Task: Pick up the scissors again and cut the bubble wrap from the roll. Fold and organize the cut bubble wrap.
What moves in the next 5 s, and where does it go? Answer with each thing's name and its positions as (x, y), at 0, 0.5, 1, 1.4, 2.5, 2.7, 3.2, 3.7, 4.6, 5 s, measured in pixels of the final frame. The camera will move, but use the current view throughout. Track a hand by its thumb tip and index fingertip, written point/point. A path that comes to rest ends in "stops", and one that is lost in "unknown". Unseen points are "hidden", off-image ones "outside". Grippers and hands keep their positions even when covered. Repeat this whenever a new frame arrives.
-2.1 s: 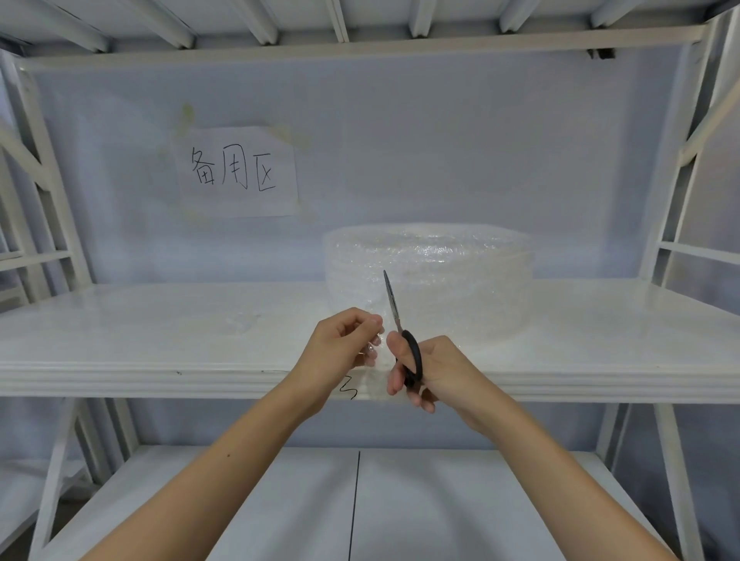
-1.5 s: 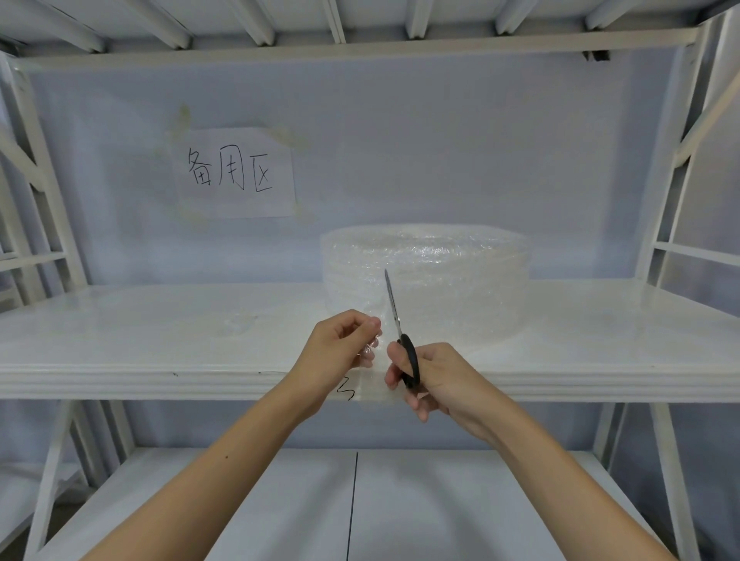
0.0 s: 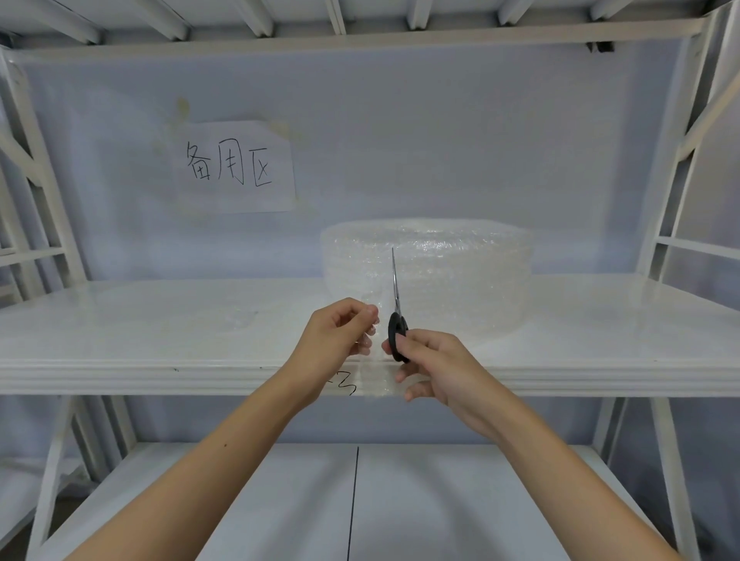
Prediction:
black-handled scissors: (397, 312) (395, 333) (500, 289) (530, 309) (525, 334) stops
cut piece of bubble wrap: (375, 347) (375, 348) (393, 348) (394, 349) (384, 346) (378, 340) (365, 336) (364, 333) (357, 330) (350, 336)
left hand: (375, 306)/(378, 325) (376, 310)/(380, 328) (389, 308)/(392, 327) (391, 307)/(394, 326) (379, 304)/(383, 322) (377, 300)/(383, 317) (369, 325)/(376, 317) (362, 336)/(372, 330) (352, 336)/(354, 345) (354, 337)/(352, 341)
right hand: (392, 337)/(383, 358) (400, 352)/(400, 366) (498, 304)/(497, 328) (527, 318)/(540, 356) (468, 319)/(479, 337) (366, 344)/(371, 341) (374, 324)/(362, 331) (377, 322)/(366, 319) (366, 312)/(365, 304) (360, 315)/(357, 310)

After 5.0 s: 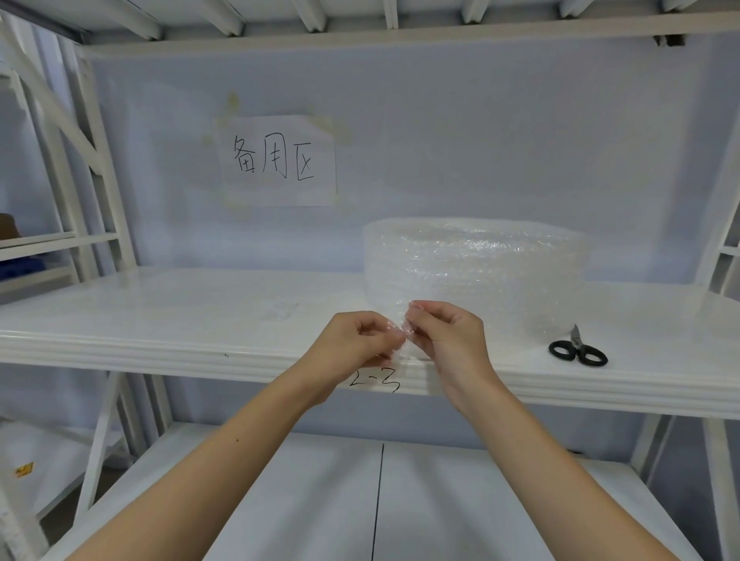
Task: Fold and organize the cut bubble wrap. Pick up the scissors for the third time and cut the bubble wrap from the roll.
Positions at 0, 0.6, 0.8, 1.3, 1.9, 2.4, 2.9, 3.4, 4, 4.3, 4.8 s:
black-handled scissors: (577, 347) (577, 347) (577, 347) (577, 347) (577, 347) (578, 346) (579, 344) (582, 350) (591, 365) (604, 371) (508, 407)
cut piece of bubble wrap: (401, 333) (309, 311) (298, 310) (291, 312) (298, 312) stops
left hand: (403, 334)/(400, 338) (313, 309)/(303, 316) (299, 303)/(294, 310) (283, 301)/(273, 319) (288, 303)/(286, 315) (416, 301)/(414, 310) (460, 314)/(456, 321) (454, 324)/(455, 334) (460, 336)/(459, 343) (463, 347)/(461, 352) (465, 337)/(466, 344)
right hand: (409, 312)/(406, 307) (398, 326)/(394, 312) (386, 321)/(382, 310) (354, 310)/(349, 304) (384, 314)/(378, 313) (539, 319)/(527, 324) (575, 340)/(595, 359) (581, 355)/(608, 353) (588, 378)/(609, 374) (587, 387)/(612, 410) (485, 426)/(485, 443)

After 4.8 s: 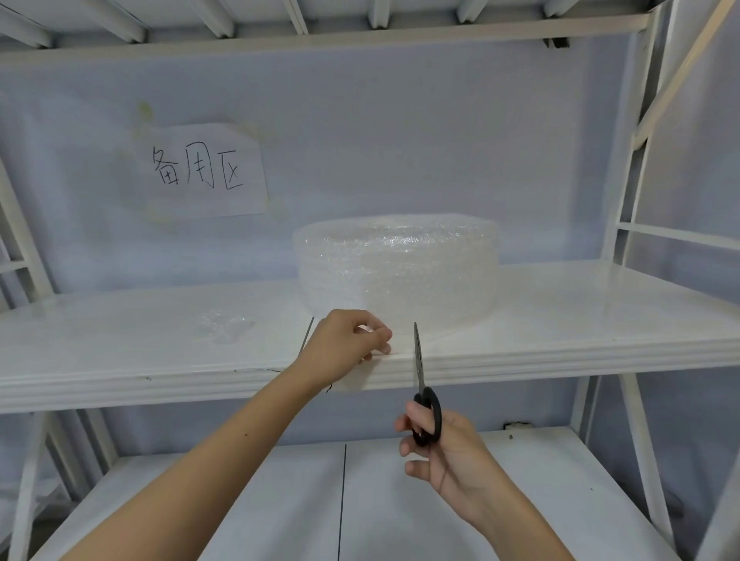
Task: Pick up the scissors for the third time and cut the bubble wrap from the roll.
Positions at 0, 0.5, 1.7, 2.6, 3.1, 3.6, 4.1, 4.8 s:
black-handled scissors: (422, 390) (416, 411) (394, 386) (403, 379) (398, 369) (401, 375) (402, 370) (400, 362)
left hand: (386, 329)/(388, 336) (382, 334)/(383, 347) (368, 338)/(370, 349) (372, 336)/(376, 346) (375, 339)/(378, 349) (374, 339)/(379, 348) (375, 333)/(377, 343) (381, 337)/(382, 348)
right hand: (400, 411)/(401, 427) (411, 417)/(416, 461) (393, 389)/(394, 430) (401, 383)/(412, 416) (406, 366)/(397, 414) (403, 376)/(409, 420) (402, 375)/(415, 410) (397, 361)/(412, 400)

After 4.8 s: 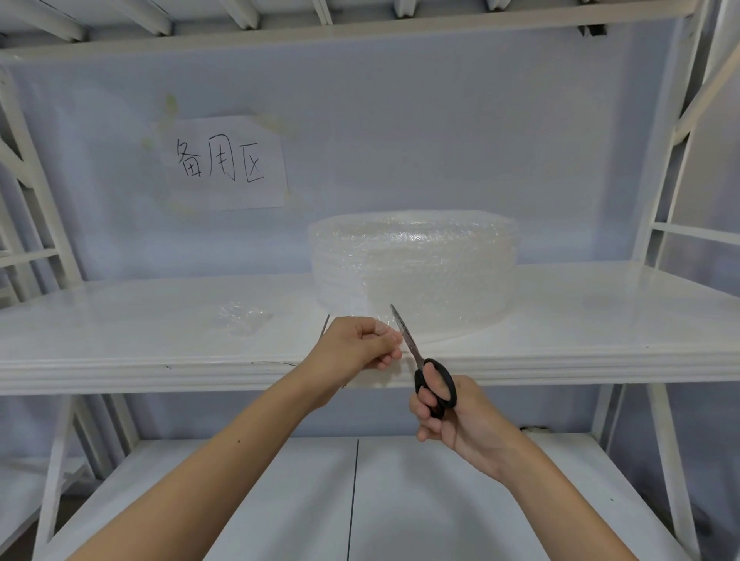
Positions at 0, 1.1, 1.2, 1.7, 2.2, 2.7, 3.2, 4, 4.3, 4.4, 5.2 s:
black-handled scissors: (420, 362) (412, 347) (412, 347) (413, 343) (413, 338) (415, 341) (418, 348) (419, 353) (413, 341) stops
cut piece of bubble wrap: hidden (392, 350) (391, 350) (394, 350) (388, 336) (387, 331) (392, 334) (388, 332) stops
left hand: (400, 335)/(400, 346) (401, 348)/(401, 358) (401, 349)/(401, 359) (405, 356)/(401, 369) (395, 302)/(398, 339) (389, 290)/(389, 311) (390, 291)/(396, 317) (381, 291)/(386, 318) (384, 293)/(389, 320) (385, 295)/(390, 322) (390, 295)/(390, 323)
right hand: (417, 361)/(431, 402) (411, 340)/(421, 389) (410, 342)/(422, 387) (412, 339)/(420, 386) (410, 342)/(424, 377) (409, 346)/(423, 380) (419, 350)/(423, 392) (422, 358)/(425, 400) (415, 342)/(419, 387) (414, 339)/(419, 384) (411, 336)/(425, 375)

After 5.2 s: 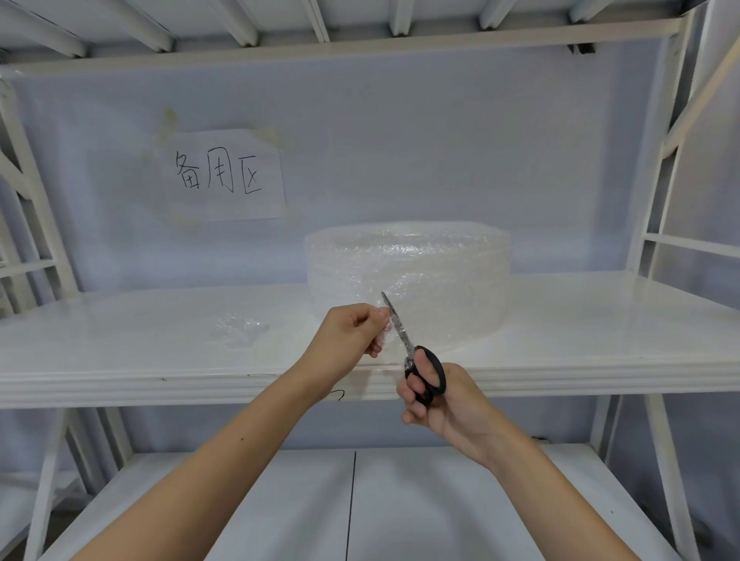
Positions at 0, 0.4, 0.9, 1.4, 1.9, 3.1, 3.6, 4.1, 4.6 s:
black-handled scissors: (410, 349) (411, 340) (409, 336) (412, 331) (413, 333) (420, 354) (414, 336) (410, 333) (410, 324)
left hand: (386, 307)/(386, 335) (387, 312)/(391, 336) (390, 318)/(392, 342) (394, 301)/(397, 337) (387, 293)/(391, 317) (376, 284)/(386, 314) (384, 295)/(389, 328) (390, 299)/(388, 334) (394, 307)/(391, 338)
right hand: (406, 348)/(421, 387) (407, 337)/(420, 377) (405, 334)/(411, 372) (405, 334)/(419, 372) (410, 336)/(422, 373) (422, 364)/(429, 401) (411, 341)/(418, 380) (405, 335)/(421, 374) (406, 323)/(418, 364)

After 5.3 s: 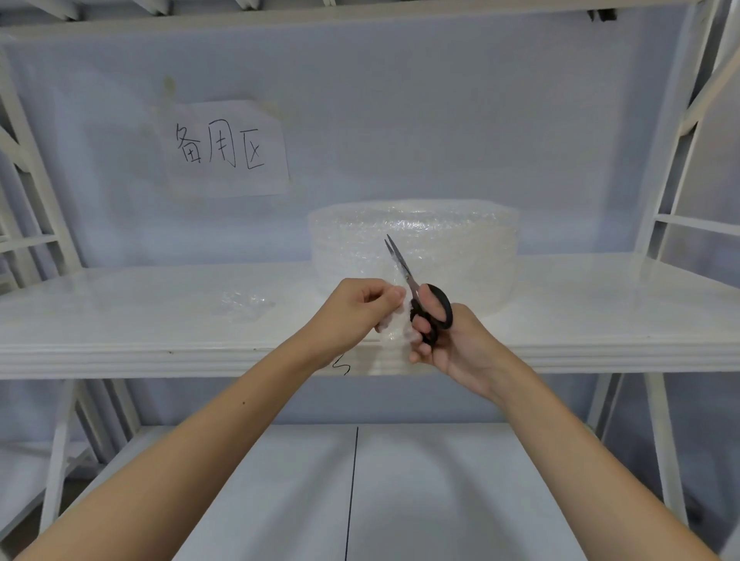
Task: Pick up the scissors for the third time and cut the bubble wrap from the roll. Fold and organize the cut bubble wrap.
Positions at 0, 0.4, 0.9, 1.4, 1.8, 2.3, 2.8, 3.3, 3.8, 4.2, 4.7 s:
black-handled scissors: (415, 289) (415, 293) (406, 309) (424, 307) (456, 294) (473, 295) (523, 291) (509, 314) (495, 315) stops
cut piece of bubble wrap: (395, 317) (398, 326) (378, 334) (391, 333) (400, 331) (397, 333) (386, 336) (381, 326) (385, 321) (375, 316) (342, 321)
left hand: (401, 286)/(399, 313) (402, 296)/(401, 322) (379, 299)/(379, 328) (385, 299)/(387, 329) (390, 298)/(392, 329) (388, 296)/(391, 326) (389, 296)/(401, 308) (386, 293)/(395, 301) (376, 288)/(390, 293) (368, 280)/(381, 285) (323, 307)/(344, 284)
right hand: (414, 287)/(421, 324) (414, 286)/(421, 330) (394, 319)/(394, 351) (414, 330)/(408, 333) (434, 304)/(461, 346) (447, 317)/(443, 334) (512, 301)/(516, 321) (517, 314)/(530, 324) (496, 284)/(514, 316) (368, 316)/(371, 321) (345, 309)/(333, 311)

